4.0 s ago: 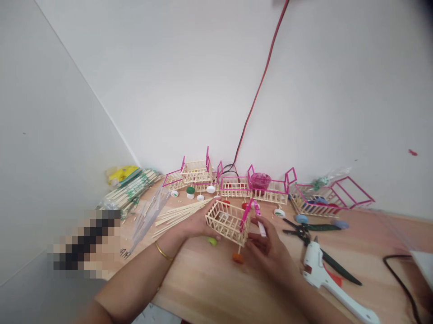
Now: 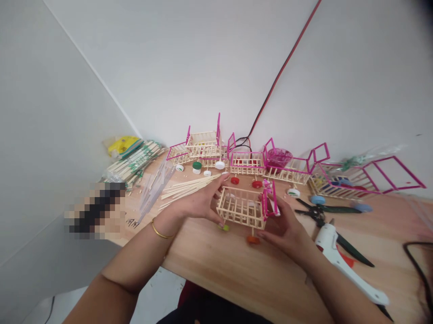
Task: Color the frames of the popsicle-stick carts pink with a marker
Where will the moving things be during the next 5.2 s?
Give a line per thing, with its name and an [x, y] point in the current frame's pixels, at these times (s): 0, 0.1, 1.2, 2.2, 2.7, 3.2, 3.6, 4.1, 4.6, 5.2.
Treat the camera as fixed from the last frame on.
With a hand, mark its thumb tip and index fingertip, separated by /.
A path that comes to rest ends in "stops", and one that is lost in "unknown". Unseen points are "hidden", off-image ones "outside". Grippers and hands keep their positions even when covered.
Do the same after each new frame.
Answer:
pink and white marker: hidden [271, 198] [298, 197] [278, 154] [283, 151] [345, 185] [309, 216] [303, 210] [303, 211] [296, 213]
left hand: [225, 229]/[230, 173] [225, 230]/[230, 174] [224, 234]/[232, 178] [221, 234]/[233, 180] [220, 233]/[233, 181] [222, 234]/[234, 183] [223, 231]/[234, 185] [224, 227]/[234, 188] stops

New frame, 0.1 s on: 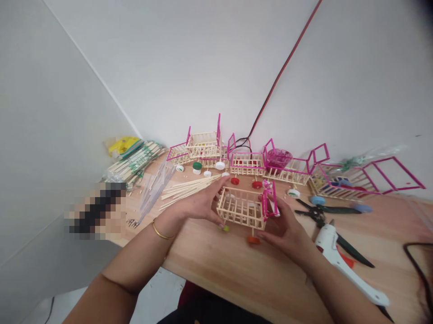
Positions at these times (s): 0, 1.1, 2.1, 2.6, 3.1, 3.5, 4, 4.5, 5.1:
pink and white marker: [271, 198] [298, 197] [278, 155] [283, 151] [344, 185] [309, 217] [303, 210] [303, 211] [296, 214]
left hand: [225, 230]/[230, 174] [225, 235]/[232, 178] [221, 234]/[233, 180] [220, 233]/[233, 182] [222, 234]/[234, 183] [223, 231]/[234, 185] [224, 228]/[235, 189] stops
right hand: [258, 229]/[268, 195] [287, 214]/[293, 191] [279, 150]/[280, 156] [281, 150]/[279, 154] [350, 189]/[343, 187] [313, 224]/[313, 220] [307, 219]/[308, 214] [305, 219]/[307, 214] [299, 221]/[302, 216]

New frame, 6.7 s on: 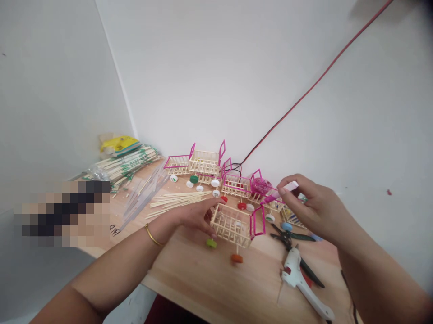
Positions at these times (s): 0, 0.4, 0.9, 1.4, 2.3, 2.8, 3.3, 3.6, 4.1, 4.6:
wooden stick cart with pink handle and green and orange wheels: [231, 225] [231, 225] [231, 225] [231, 225] [232, 225] [232, 224] [234, 224] [233, 224] [240, 217] [237, 214]
pink and white marker: [281, 192] [265, 191] [261, 192] [266, 198] [309, 251] [291, 249] [300, 257] [321, 256] [319, 234] [294, 238]
left hand: [216, 241]/[228, 206] [216, 241]/[228, 206] [216, 240]/[228, 205] [216, 240]/[228, 204] [217, 242]/[229, 203] [218, 242]/[227, 197] [220, 244]/[231, 202] [220, 244]/[227, 197] [227, 233]/[225, 191] [222, 231]/[221, 214]
right hand: [279, 189]/[279, 192] [266, 190]/[265, 194] [260, 190]/[261, 195] [267, 197]/[267, 200] [318, 252]/[315, 248] [300, 254]/[296, 247] [314, 264]/[306, 257] [336, 262]/[327, 255] [335, 243]/[329, 241] [299, 242]/[293, 236]

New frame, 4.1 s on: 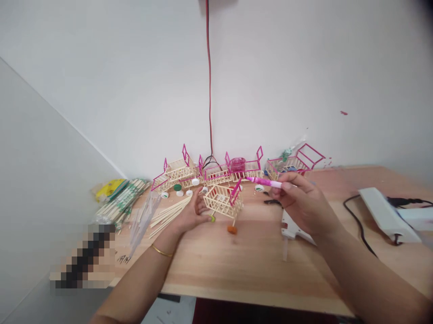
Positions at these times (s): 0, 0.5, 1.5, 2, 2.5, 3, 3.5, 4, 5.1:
pink and white marker: [269, 183] [258, 196] [258, 188] [262, 188] [264, 186] [252, 196] [250, 193] [250, 194] [250, 197]
left hand: [213, 220]/[204, 186] [216, 221]/[211, 207] [213, 207]/[206, 185] [216, 203]/[220, 197] stops
right hand: [280, 184]/[280, 185] [260, 198]/[260, 196] [261, 191]/[259, 188] [266, 190]/[263, 188] [268, 190]/[266, 187] [257, 198]/[253, 194] [255, 196]/[250, 190] [255, 197]/[250, 190] [256, 199]/[251, 195]

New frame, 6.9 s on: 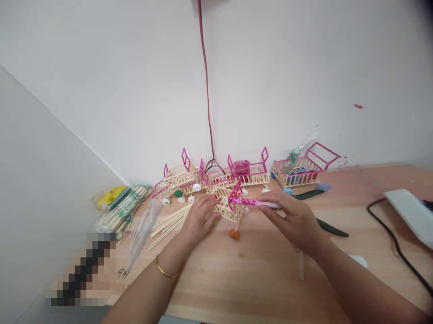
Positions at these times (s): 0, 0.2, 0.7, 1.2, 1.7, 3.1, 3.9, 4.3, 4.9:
pink and white marker: [256, 202] [254, 205] [255, 204] [254, 205] [253, 208] [263, 196] stops
right hand: [261, 206]/[256, 200] [261, 207]/[255, 201] [261, 206]/[254, 200] [261, 208]/[255, 201] [259, 210]/[254, 206] [266, 198]/[262, 192] stops

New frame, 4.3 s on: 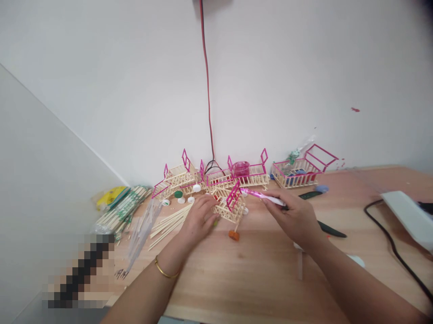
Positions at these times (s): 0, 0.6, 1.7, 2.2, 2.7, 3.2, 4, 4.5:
wooden stick cart with pink handle and green and orange wheels: [227, 205] [227, 205] [226, 204] [226, 205] [225, 205] [227, 208] [231, 218] [235, 218]
pink and white marker: [263, 196] [263, 197] [261, 207] [265, 202] [268, 189] [263, 195] [253, 204] [252, 202]
left hand: [219, 214]/[221, 204] [219, 214]/[221, 204] [217, 214]/[219, 200] [217, 213]/[215, 194] [218, 213]/[209, 190] [219, 223]/[216, 200] [222, 238]/[225, 208] [223, 244]/[224, 214]
right hand: [266, 199]/[262, 194] [267, 200]/[263, 195] [263, 207]/[258, 205] [268, 202]/[265, 202] [278, 192]/[270, 190] [253, 223]/[255, 189] [251, 228]/[245, 200] [255, 227]/[247, 200]

